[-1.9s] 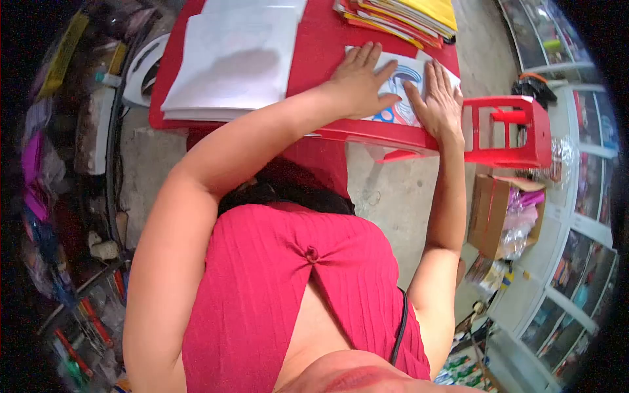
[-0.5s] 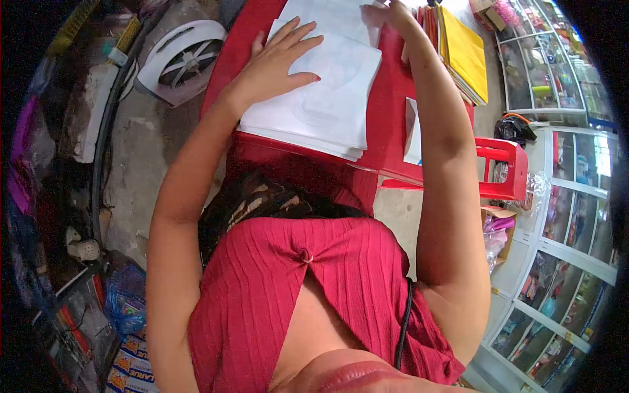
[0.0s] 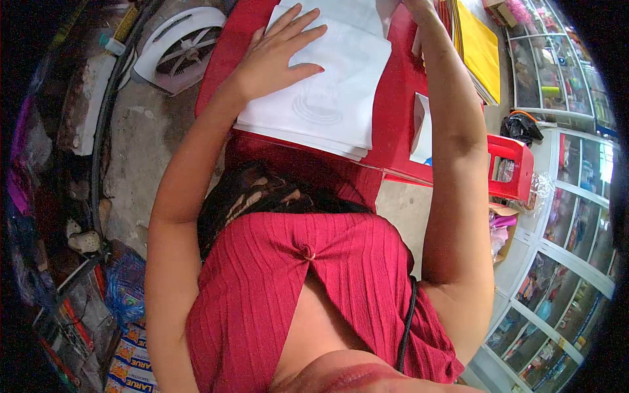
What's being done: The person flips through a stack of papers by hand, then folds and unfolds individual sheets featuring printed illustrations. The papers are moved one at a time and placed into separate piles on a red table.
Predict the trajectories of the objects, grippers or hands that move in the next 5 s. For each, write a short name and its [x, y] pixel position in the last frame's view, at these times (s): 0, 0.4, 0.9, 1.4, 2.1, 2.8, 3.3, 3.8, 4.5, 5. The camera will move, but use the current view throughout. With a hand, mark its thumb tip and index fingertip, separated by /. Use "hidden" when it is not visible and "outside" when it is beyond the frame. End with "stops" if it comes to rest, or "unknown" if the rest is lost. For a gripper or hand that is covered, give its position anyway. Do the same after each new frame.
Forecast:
left hand: [315, 69]/[320, 27] [310, 58]/[324, 29] [309, 58]/[323, 28] [299, 43]/[304, 22] [297, 42]/[300, 30] [297, 46]/[291, 38] [298, 49]/[290, 38] [299, 47]/[289, 38] [297, 47]/[290, 36] [296, 46]/[303, 32]
right hand: outside outside outside [388, 44]/[388, 34] [373, 73]/[375, 67] [375, 77]/[375, 70] [375, 80]/[374, 71] [387, 74]/[379, 62] [380, 73]/[376, 62] [366, 69]/[360, 50]

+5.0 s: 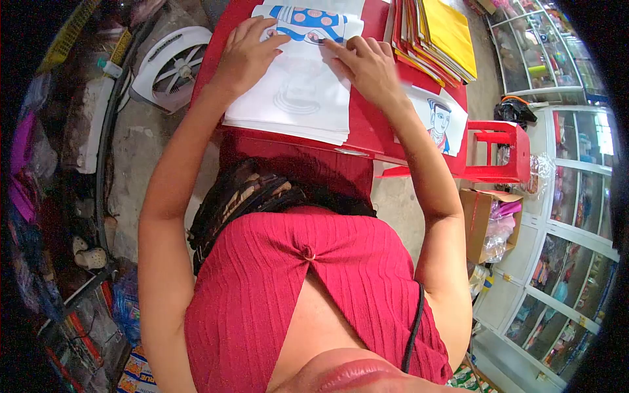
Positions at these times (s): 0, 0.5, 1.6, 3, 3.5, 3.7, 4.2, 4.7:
left hand: [274, 49]/[279, 36] [292, 51]/[296, 40] [303, 43]/[313, 17] [302, 47]/[307, 19] [296, 51]/[284, 16] [291, 50]/[270, 15] [288, 61]/[300, 49] [280, 72]/[293, 61]
right hand: [339, 60]/[330, 44] [321, 54]/[322, 45] [318, 41]/[320, 23] [312, 43]/[317, 25] [314, 49]/[337, 28] [313, 52]/[342, 24] [317, 41]/[336, 13] [316, 43]/[334, 9]

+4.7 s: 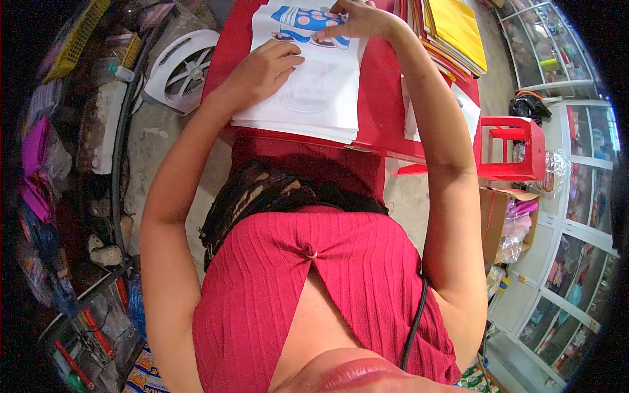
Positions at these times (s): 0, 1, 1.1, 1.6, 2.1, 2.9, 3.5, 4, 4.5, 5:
paper sheet printed with a blue-robed figure: [305, 63] [307, 55] [307, 56] [306, 62] [296, 83] [292, 87] [303, 91] [305, 90] [305, 92] [299, 93]
left hand: [287, 71]/[299, 60] [282, 72]/[300, 58] [282, 73]/[301, 58] [298, 82]/[300, 62] [284, 102]/[285, 79] [261, 101]/[273, 76] [283, 95]/[288, 66] [290, 104]/[290, 67] [282, 101]/[287, 74] [278, 112]/[284, 77]
right hand: [322, 41]/[338, 7] [331, 19]/[334, 4] [335, 14]/[339, 4] [336, 34]/[332, 25] [316, 99]/[317, 91] [316, 119]/[308, 94] [342, 128]/[339, 109] [348, 136]/[345, 127] stops

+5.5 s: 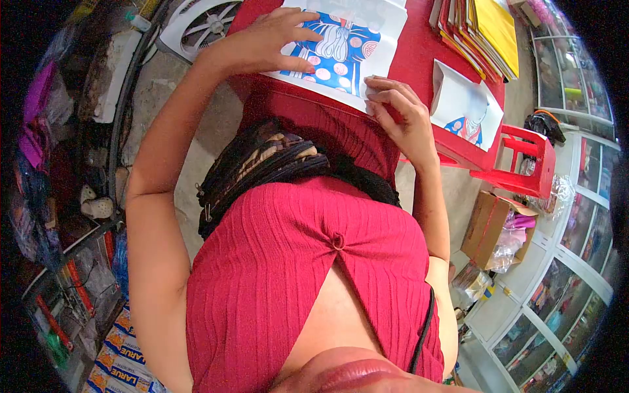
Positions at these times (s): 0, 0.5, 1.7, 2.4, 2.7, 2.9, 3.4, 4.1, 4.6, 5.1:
paper sheet printed with a blue-robed figure: [331, 52] [326, 57] [327, 57] [330, 56] [325, 53] [325, 52] [367, 36] [492, 115] [487, 106] [468, 112]
left hand: [304, 68]/[316, 35] [302, 69]/[317, 37] [317, 60]/[327, 24] [310, 72]/[303, 7] [306, 20]/[298, 5] [309, 13]/[297, 8] outside [539, 108]/[531, 104] [472, 121]/[472, 122] [478, 133]/[473, 120]
right hand: [373, 105]/[375, 99] [337, 62]/[340, 35] [336, 61]/[349, 36] [343, 69]/[382, 42] [345, 71]/[380, 38] [347, 71]/[381, 34] [375, 92]/[406, 56] [533, 161]/[538, 157] [520, 99]/[522, 86] [470, 87]/[469, 75]

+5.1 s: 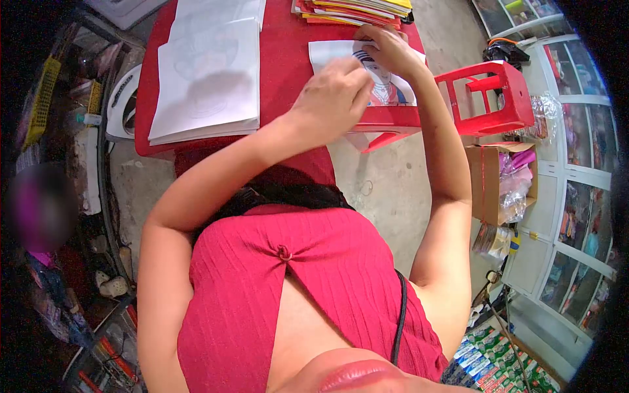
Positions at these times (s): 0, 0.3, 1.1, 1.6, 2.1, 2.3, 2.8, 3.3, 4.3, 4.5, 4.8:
paper sheet printed with a blue-robed figure: [375, 76] [363, 75] [362, 77] [364, 75] [368, 71] stops
stack of long white paper sheets: [209, 59] [209, 59] [209, 59] [209, 59] [211, 53] [209, 55] [205, 50] [186, 63] [175, 95] [187, 87] [207, 75]
left hand: [371, 92]/[364, 82] [356, 91]/[348, 58] [358, 103]/[336, 53] [326, 49]/[296, 2] [171, 118]/[155, 94] [183, 141]/[165, 103] [154, 129]/[146, 123] [133, 130]/[156, 117] [105, 74]/[114, 55] [130, 44]/[143, 20] [171, 6]/outside
right hand: [367, 48]/[359, 37] [355, 53]/[349, 36] [376, 70]/[381, 47] [379, 66]/[391, 38] [253, 144]/[234, 98] [252, 136]/[235, 101] [245, 107]/[237, 88] [182, 130]/[185, 120] [216, 102]/[226, 51] [222, 120]/[236, 67] [238, 146]/[243, 87]

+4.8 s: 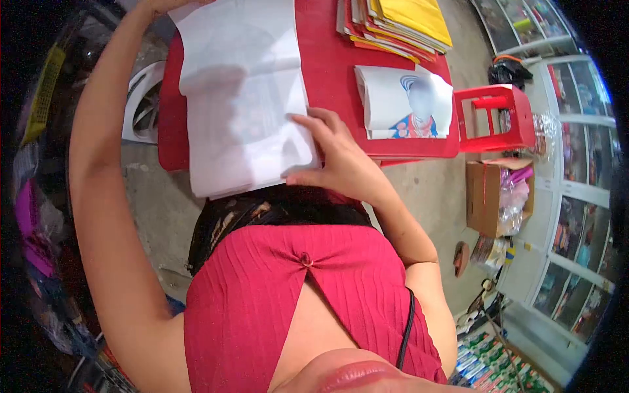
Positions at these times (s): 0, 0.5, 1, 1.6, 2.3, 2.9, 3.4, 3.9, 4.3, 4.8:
stack of long white paper sheets: [244, 86] [245, 82] [254, 85] [253, 83] [259, 80] [270, 78] [267, 78] [267, 79] [263, 74] [262, 77]
left hand: [210, 2]/outside [231, 12]/outside [225, 142]/[222, 116] [194, 75]/[180, 71] [206, 46]/[209, 55] [218, 37]/[225, 38] [210, 20]/[222, 25] [218, 23]/[223, 18] [216, 18]/[220, 14] [201, 22]/[192, 15]
right hand: [293, 174]/[300, 112] [302, 162]/[281, 135] [316, 166]/[295, 143] [312, 178]/[305, 161] [278, 165]/[260, 145] [289, 159]/[279, 138] [285, 160]/[282, 141] [295, 166]/[290, 149] [289, 170]/[281, 157] [284, 172]/[287, 168]

